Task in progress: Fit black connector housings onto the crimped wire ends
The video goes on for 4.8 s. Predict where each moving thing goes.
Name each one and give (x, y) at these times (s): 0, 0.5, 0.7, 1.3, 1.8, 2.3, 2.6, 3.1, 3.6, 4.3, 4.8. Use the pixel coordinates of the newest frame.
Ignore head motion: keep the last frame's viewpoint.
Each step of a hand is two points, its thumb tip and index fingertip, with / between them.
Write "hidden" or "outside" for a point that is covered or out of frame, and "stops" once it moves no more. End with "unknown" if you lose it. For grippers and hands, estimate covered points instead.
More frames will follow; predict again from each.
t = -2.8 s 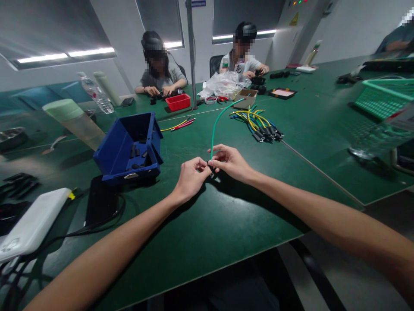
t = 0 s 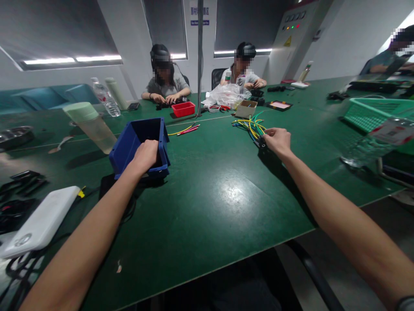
yellow-green wire with black housing: (256, 121) (253, 125) (253, 129) hidden hidden hidden hidden hidden hidden hidden hidden
bundle of colored wires with black housings: (255, 131) (255, 131) (255, 131) (257, 130) (255, 129) (251, 130) (247, 130) (242, 127) (238, 126) (232, 128) (239, 137)
left hand: (160, 151)/(158, 152) (160, 153)/(158, 152) (159, 151)/(160, 151) (154, 141)/(153, 139) (185, 138)/(187, 135) (207, 172)/(211, 171) (208, 173)/(211, 172) (208, 173)/(211, 172) (209, 173)/(213, 173) (210, 172)/(213, 171) (215, 171)/(216, 167)

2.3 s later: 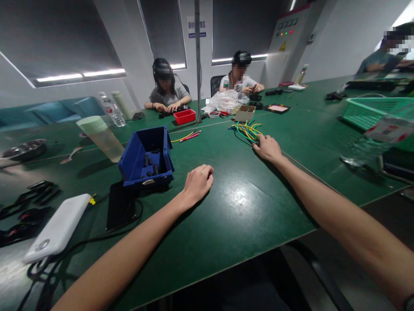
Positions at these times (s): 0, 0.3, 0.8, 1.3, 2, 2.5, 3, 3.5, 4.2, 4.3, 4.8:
bundle of colored wires with black housings: (250, 134) (246, 135) (242, 132) (238, 131) (232, 133) (239, 141) stops
red crimped wire: (191, 137) (191, 137) (191, 137) (191, 137) (191, 137) (191, 137) (189, 138) (188, 139) (188, 143) (189, 148) (212, 169)
left hand: (210, 176)/(213, 175) (211, 177)/(214, 176) (211, 177)/(214, 176) (212, 177)/(215, 177) (213, 176)/(215, 175) (217, 175)/(218, 172) (216, 174)/(217, 171) (215, 173)/(216, 170) (199, 163)/(197, 159) stops
right hand: (253, 144)/(258, 136) (248, 145)/(254, 135) (235, 143)/(249, 126) (238, 137)/(240, 130) (229, 141)/(235, 130) (193, 149)/(193, 142) (183, 141)/(181, 138) (187, 138)/(185, 139) (184, 142)/(190, 145) (185, 147)/(191, 150) (206, 172)/(215, 173)

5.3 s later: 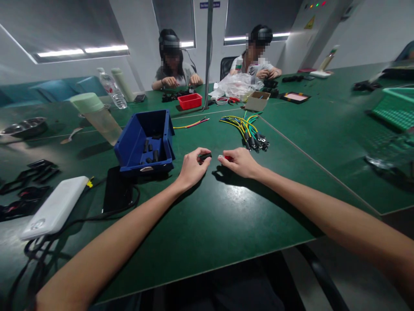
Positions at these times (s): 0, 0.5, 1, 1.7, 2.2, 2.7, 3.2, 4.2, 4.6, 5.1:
black connector housing: (205, 156) (204, 158) (209, 158) stops
left hand: (210, 159)/(211, 154) (210, 157)/(212, 156) (213, 160)/(215, 155) (215, 161)/(218, 157) stops
right hand: (219, 159)/(228, 166) (227, 154)/(227, 159) (226, 161)/(227, 163) (225, 162)/(226, 164) (225, 163)/(225, 165) (224, 164)/(225, 166) (223, 166)/(224, 168) (221, 161)/(220, 160) stops

